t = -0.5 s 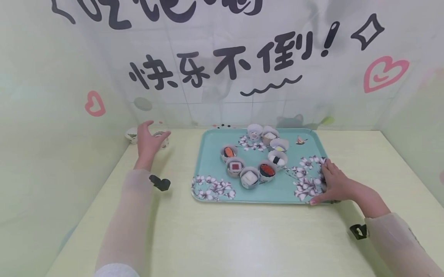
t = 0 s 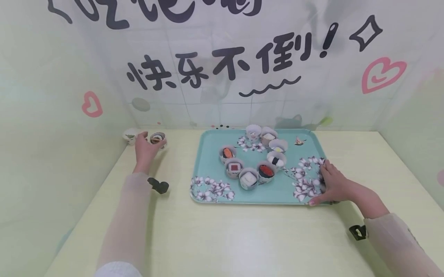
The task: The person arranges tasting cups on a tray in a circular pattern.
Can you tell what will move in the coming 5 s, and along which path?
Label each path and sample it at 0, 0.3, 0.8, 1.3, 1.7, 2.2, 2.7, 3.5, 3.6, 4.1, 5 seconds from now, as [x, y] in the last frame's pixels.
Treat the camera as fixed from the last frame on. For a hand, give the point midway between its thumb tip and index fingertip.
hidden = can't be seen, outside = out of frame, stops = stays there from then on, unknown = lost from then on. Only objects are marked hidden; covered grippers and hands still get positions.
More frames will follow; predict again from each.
white tasting cup with orange-and-black sushi: [157, 140] [157, 139] [158, 139] [160, 137] [167, 132] [187, 129] [209, 133] [223, 142] stops
left hand: [149, 135] [150, 138] [151, 138] [153, 134] [161, 128] [182, 125] [204, 129] [216, 139] [215, 139] [210, 139] [181, 129]

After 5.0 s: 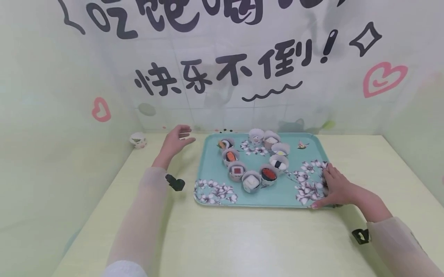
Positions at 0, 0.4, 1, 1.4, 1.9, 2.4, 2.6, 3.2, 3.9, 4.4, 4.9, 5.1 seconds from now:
white tasting cup with green-and-white sushi: [138, 140] [138, 140] [138, 140] [138, 140] [138, 138] [143, 139] [144, 140] [158, 130] [184, 125] [201, 125] [218, 125] [224, 127]
left hand: [186, 132] [162, 130] [132, 141] [133, 143] [134, 138] [136, 139] [137, 139] [151, 129] [177, 124] [193, 124] [211, 124] [217, 125]

